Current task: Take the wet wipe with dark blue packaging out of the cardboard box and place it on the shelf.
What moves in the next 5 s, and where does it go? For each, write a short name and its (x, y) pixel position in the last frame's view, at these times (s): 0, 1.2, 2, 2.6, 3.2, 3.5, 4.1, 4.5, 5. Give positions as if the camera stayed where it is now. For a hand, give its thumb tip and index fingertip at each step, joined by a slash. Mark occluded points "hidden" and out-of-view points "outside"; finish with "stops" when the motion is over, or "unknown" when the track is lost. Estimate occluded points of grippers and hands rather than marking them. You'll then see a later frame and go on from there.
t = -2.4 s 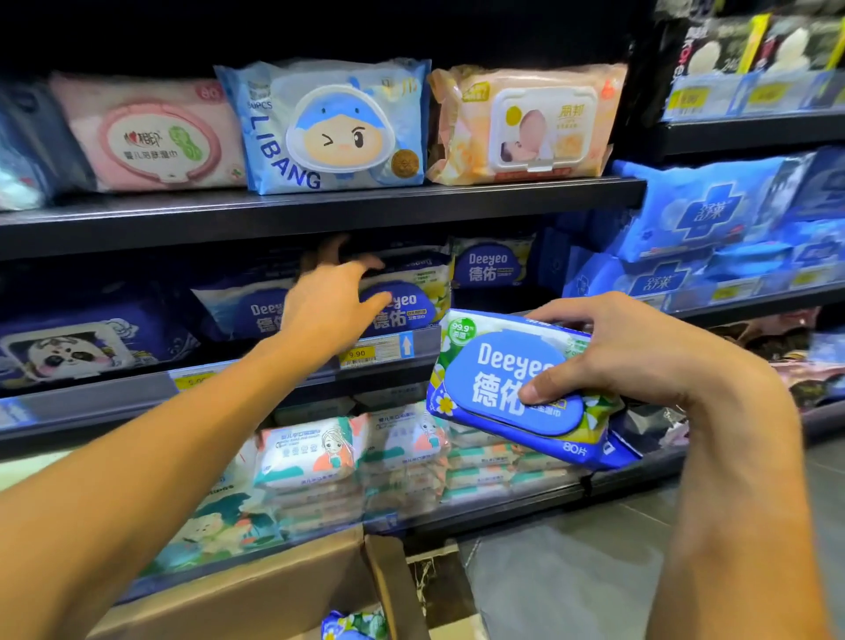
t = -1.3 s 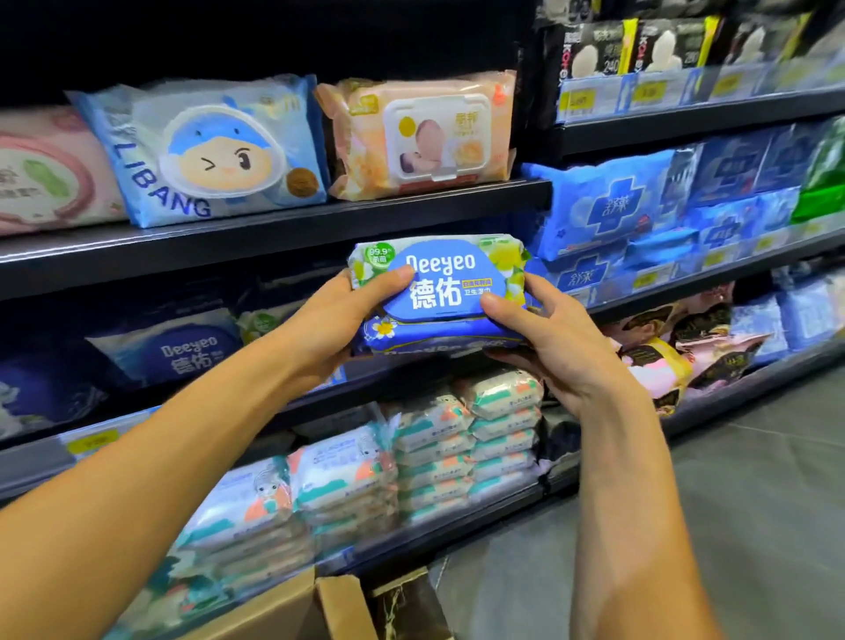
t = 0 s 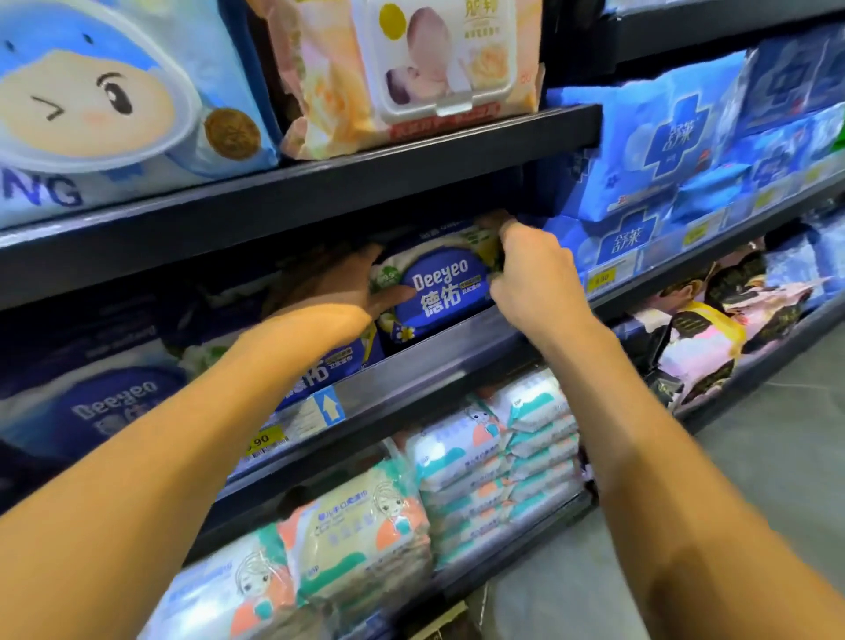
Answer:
blue Deeyeo wipes pack with green floral print: (440, 280) (458, 260) stops
left hand: (412, 283)/(380, 246) outside outside outside outside outside unknown
right hand: (505, 272)/(492, 228) outside outside outside outside outside unknown

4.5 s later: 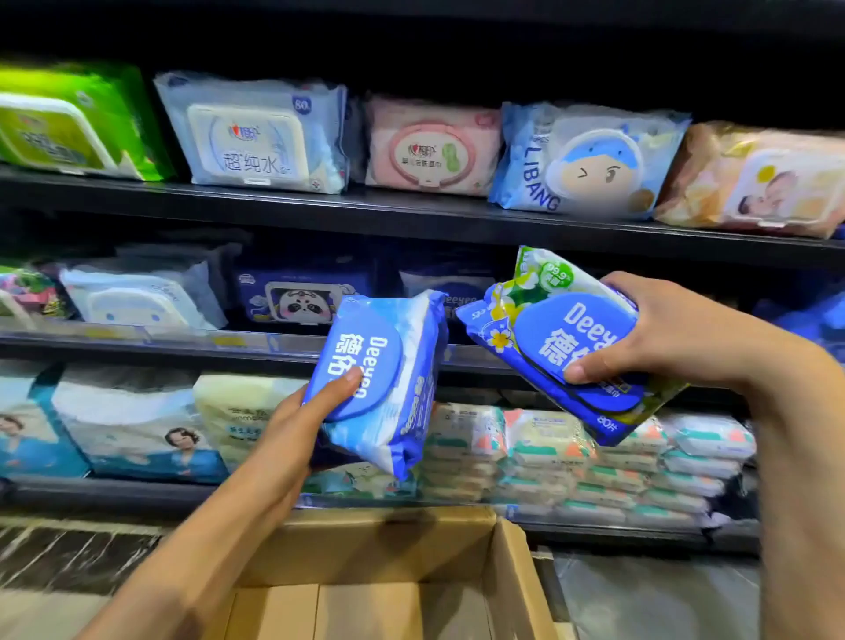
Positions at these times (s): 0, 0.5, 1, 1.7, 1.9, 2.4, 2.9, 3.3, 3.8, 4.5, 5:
blue Deeyeo wipes pack with green floral print: (570, 343) (597, 339) (593, 342) (600, 348) (601, 346) (594, 364) (601, 364) (599, 362) (611, 373) (634, 374) (665, 332)
blue Deeyeo wipes pack with water print: (376, 380) (387, 325) (375, 328) (364, 316) (369, 307) (390, 277) (416, 304) (450, 317) (457, 314) (445, 313) (445, 313)
left hand: (374, 385)/(374, 387) (399, 341)/(387, 322) (337, 295)/(345, 297) (336, 299)/(300, 301) (349, 307)/(317, 294) (388, 282)/(336, 291) (416, 324)/(364, 285) (445, 336)/(403, 253) (439, 329)/(412, 292) (625, 372)/(596, 324) (645, 311)/(626, 306)
right hand: (567, 384)/(578, 321) (603, 382)/(603, 325) (587, 384)/(599, 332) (591, 380)/(606, 331) (599, 381)/(612, 331) (590, 397)/(601, 343) (597, 397)/(608, 343) (594, 394)/(608, 343) (604, 403)/(617, 355) (631, 386)/(628, 342) (687, 375)/(684, 341)

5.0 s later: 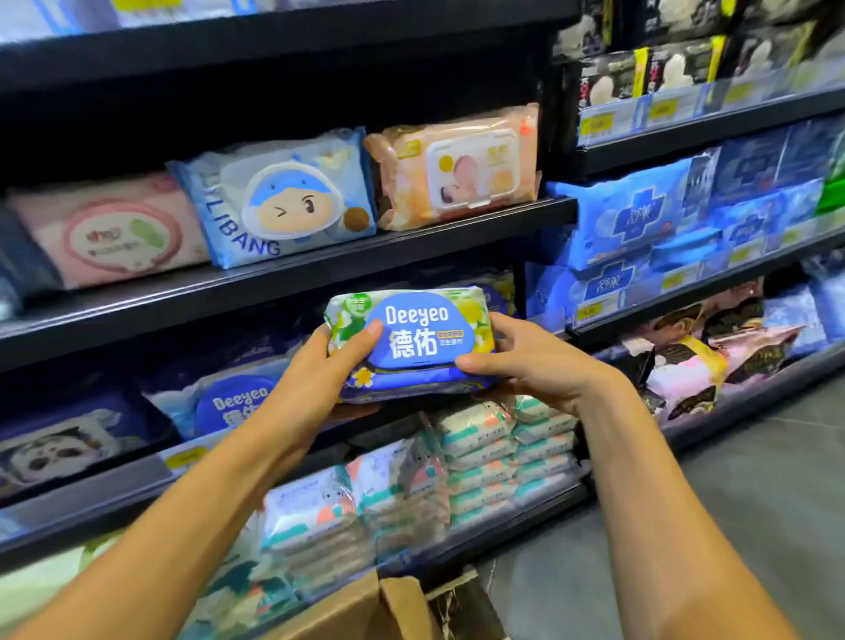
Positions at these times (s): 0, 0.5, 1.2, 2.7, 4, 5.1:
blue Deeyeo wipes pack with green floral print: (412, 340) (446, 309) (481, 300) (455, 318) stops
left hand: (384, 328)/(381, 324) (427, 340)/(405, 314) (460, 325)/(447, 276) (329, 451)/(318, 388) outside outside
right hand: (457, 370)/(451, 335) (478, 342)/(485, 280) (503, 320)/(516, 250) (430, 407)/(411, 342) outside outside

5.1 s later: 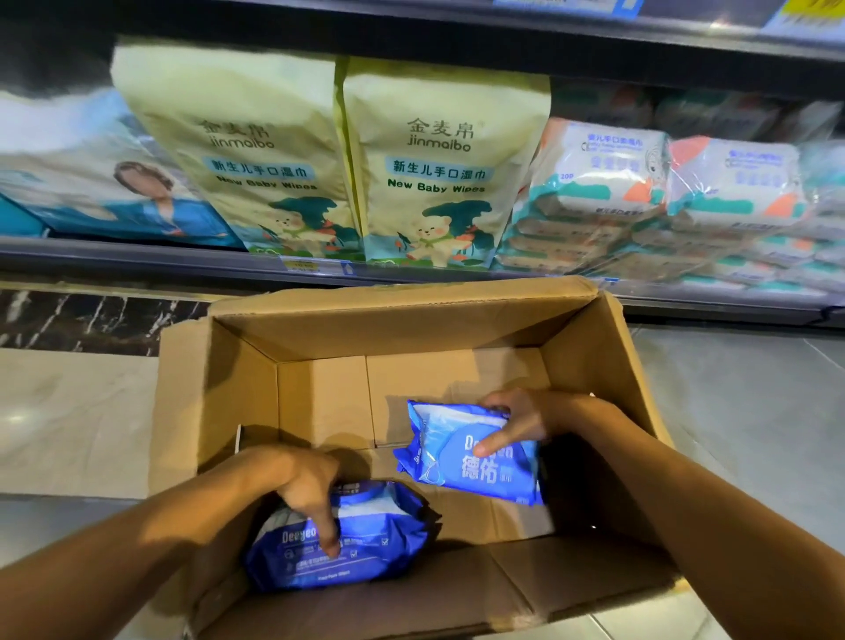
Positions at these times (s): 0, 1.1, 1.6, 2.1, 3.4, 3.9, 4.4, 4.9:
blue Deeyeo wipes pack with water print: (337, 534) (376, 439) (384, 445) (417, 392) hidden outside outside outside
blue Deeyeo wipes pack with water print: (471, 451) (484, 401) (492, 405) (507, 368) hidden hidden hidden outside
left hand: (332, 556)/(344, 514) (390, 422)/(340, 392) (388, 453)/(376, 444) (535, 480)/(482, 423) unknown
right hand: (473, 456)/(475, 433) (501, 444)/(516, 396) (503, 435)/(518, 435) (522, 404)/(548, 324) unknown

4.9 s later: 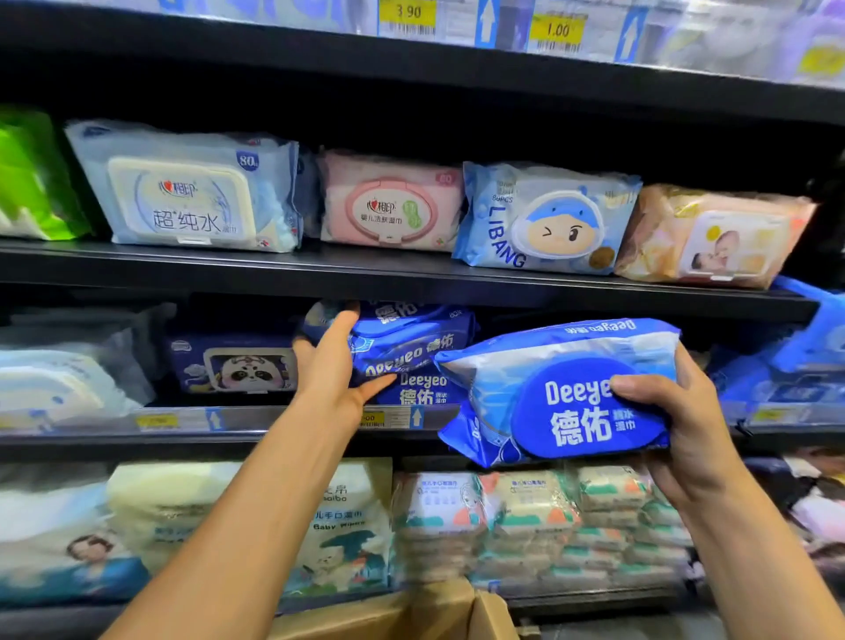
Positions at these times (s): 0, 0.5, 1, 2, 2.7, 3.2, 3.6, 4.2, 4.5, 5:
blue Deeyeo wipes pack with water print: (396, 337) (399, 340) (399, 338) (407, 328) (410, 318) (416, 311) (425, 314) hidden hidden hidden
blue Deeyeo wipes pack with water print: (565, 393) (547, 390) (525, 382) (530, 407) (525, 392) (563, 404) (474, 386) (415, 361) (415, 329) (414, 322)
left hand: (360, 309)/(329, 319) (356, 312)/(305, 303) (395, 341)/(359, 323) (383, 334)/(350, 300) (377, 309)/(337, 305) (386, 311)/(357, 295) (444, 402)/(402, 328) (400, 354)/(388, 362) (402, 311)/(367, 313) (396, 332)/(370, 307)
right hand: (614, 389)/(607, 339) (583, 393)/(589, 341) (547, 372)/(570, 354) (589, 407)/(561, 361) (580, 391)/(559, 346) (615, 408)/(595, 359) (506, 393)/(506, 358) (474, 340)/(465, 364) (452, 312)/(463, 333) (437, 328)/(459, 297)

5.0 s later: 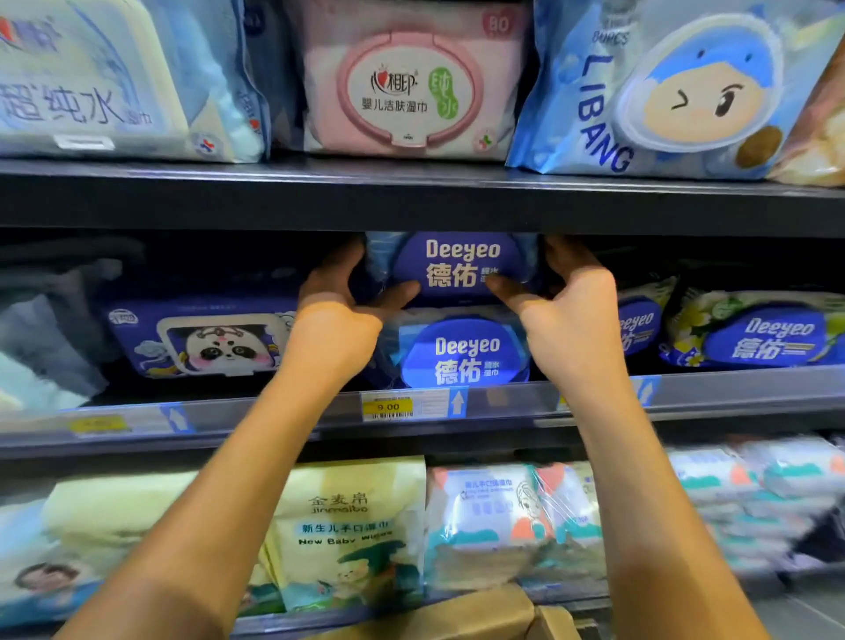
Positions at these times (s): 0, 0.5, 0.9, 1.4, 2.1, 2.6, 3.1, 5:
blue Deeyeo wipes pack with green floral print: (759, 330) (759, 330) (759, 330) (759, 330) (779, 324) (777, 334) (803, 334) (792, 352)
blue Deeyeo wipes pack with green floral print: (636, 321) (636, 321) (636, 321) (636, 321) (636, 321) (637, 332) (637, 343) (674, 349)
blue Deeyeo wipes pack with water print: (452, 268) (464, 276) (456, 272) (454, 276) (480, 277) stops
left hand: (424, 284)/(383, 252) (425, 306)/(374, 261) (420, 324)/(382, 252) (436, 335)/(370, 232) (781, 408)/(751, 347) unknown
right hand: (484, 276)/(512, 229) (512, 293)/(527, 254) (515, 270)/(528, 235) (525, 284)/(532, 260) (675, 332)/(653, 263) (713, 339)/(677, 288) (717, 357)/(682, 263) (707, 278)/(682, 257)

